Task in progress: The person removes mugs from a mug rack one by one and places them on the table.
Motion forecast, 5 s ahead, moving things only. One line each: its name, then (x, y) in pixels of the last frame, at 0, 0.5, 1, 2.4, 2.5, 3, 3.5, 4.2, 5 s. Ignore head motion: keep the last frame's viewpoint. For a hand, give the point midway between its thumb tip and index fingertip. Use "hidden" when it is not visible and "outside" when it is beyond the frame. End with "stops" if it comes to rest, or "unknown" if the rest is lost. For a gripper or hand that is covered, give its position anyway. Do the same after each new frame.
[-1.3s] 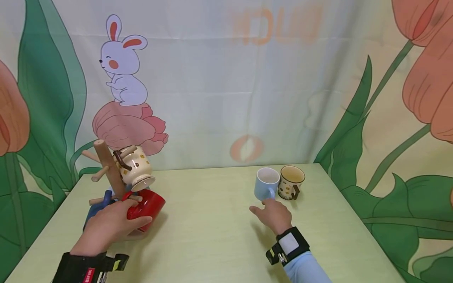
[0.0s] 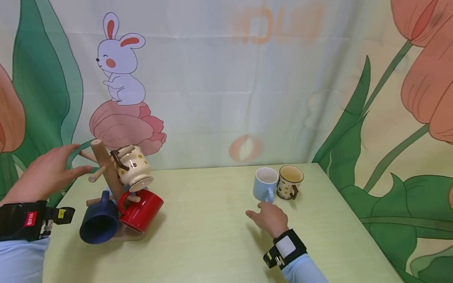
wooden mug rack: (114, 185) (114, 185) (114, 185) (116, 186) (116, 186) (119, 186) (121, 186) (125, 185) (129, 185)
cream patterned mug with brown handles: (133, 167) (133, 167) (133, 167) (132, 168) (132, 168) (130, 166) (127, 167) (119, 167) (119, 168)
left hand: (97, 155) (110, 158) (110, 159) (106, 163) (106, 164) (108, 167) (111, 172) (114, 173) (120, 171)
right hand: (245, 202) (246, 204) (246, 205) (245, 205) (245, 205) (245, 205) (243, 204) (234, 199) (226, 199)

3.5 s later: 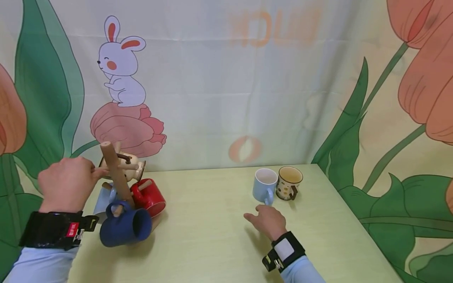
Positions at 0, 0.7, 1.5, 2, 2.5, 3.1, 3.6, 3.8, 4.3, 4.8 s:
wooden mug rack: (122, 186) (126, 186) (130, 186) (130, 186) (130, 185) (130, 185) (130, 184) (130, 184) (129, 184) (135, 183)
cream patterned mug with brown handles: (127, 167) (120, 168) (120, 169) (118, 170) (113, 171) stops
left hand: (112, 173) (115, 174) (121, 172) (124, 171) (105, 149) (118, 165) (121, 178) (121, 180) (118, 180) (129, 178)
right hand: (243, 204) (233, 200) (226, 200) (224, 199) (211, 190) (177, 169) (155, 157) (148, 159) (150, 154) (153, 147)

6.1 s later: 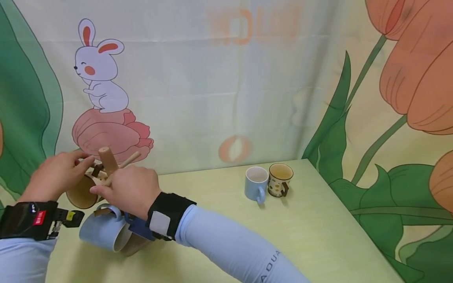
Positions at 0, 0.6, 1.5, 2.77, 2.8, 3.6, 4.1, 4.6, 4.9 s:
cream patterned mug with brown handles: (86, 189) (86, 189) (93, 191) (97, 196) stops
left hand: (104, 155) (104, 155) (102, 159) (99, 164) (99, 165) (74, 171) (92, 188) (102, 187) (105, 187)
right hand: (113, 187) (113, 187) (131, 179) (138, 171) (138, 171) (162, 178) (169, 186) (162, 188) (163, 189)

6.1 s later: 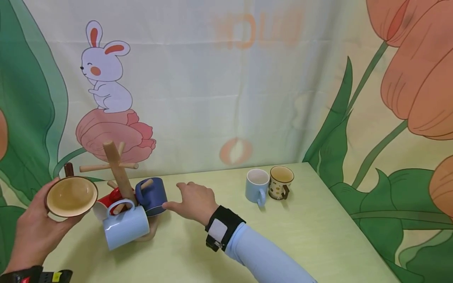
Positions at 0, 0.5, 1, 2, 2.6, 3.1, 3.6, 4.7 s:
cream patterned mug with brown handles: (72, 197) (50, 204) (69, 221) (160, 217) (190, 225) (193, 230) (192, 224) (225, 183)
left hand: (83, 191) (72, 196) (83, 211) (164, 206) (192, 214) (193, 218) (190, 211) (180, 219)
right hand: (173, 190) (179, 188) (187, 186) (196, 179) (197, 188) unknown

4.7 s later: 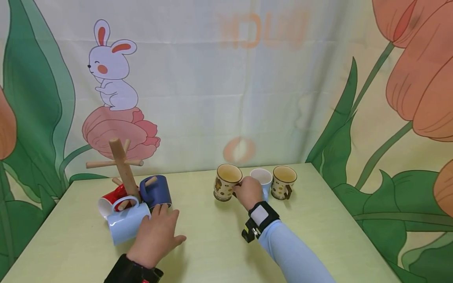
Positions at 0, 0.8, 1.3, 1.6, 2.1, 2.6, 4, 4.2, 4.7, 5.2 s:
cream patterned mug with brown handles: (228, 182) (236, 184) stops
left hand: (183, 216) (185, 228) (187, 229) (187, 229) (182, 217) (162, 205) (115, 184) (110, 171) (112, 163) (110, 168)
right hand: (230, 185) (237, 185) (234, 184) (232, 185) (232, 182) (226, 172) (168, 179) (158, 170) (139, 163) (143, 162)

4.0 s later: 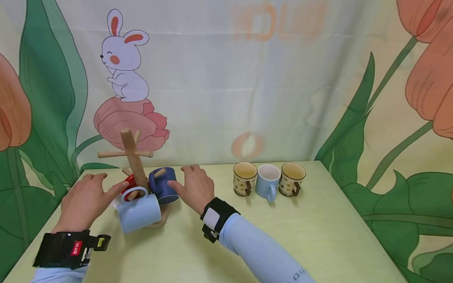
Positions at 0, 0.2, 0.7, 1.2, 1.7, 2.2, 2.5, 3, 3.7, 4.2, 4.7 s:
left hand: (126, 175) (121, 162) (122, 155) (121, 159) (123, 161) (123, 162) (123, 164) (123, 165) (124, 167) (125, 168) (128, 169)
right hand: (177, 172) (167, 163) (149, 155) (153, 154) (154, 152) (154, 150) (155, 149) (155, 149) stops

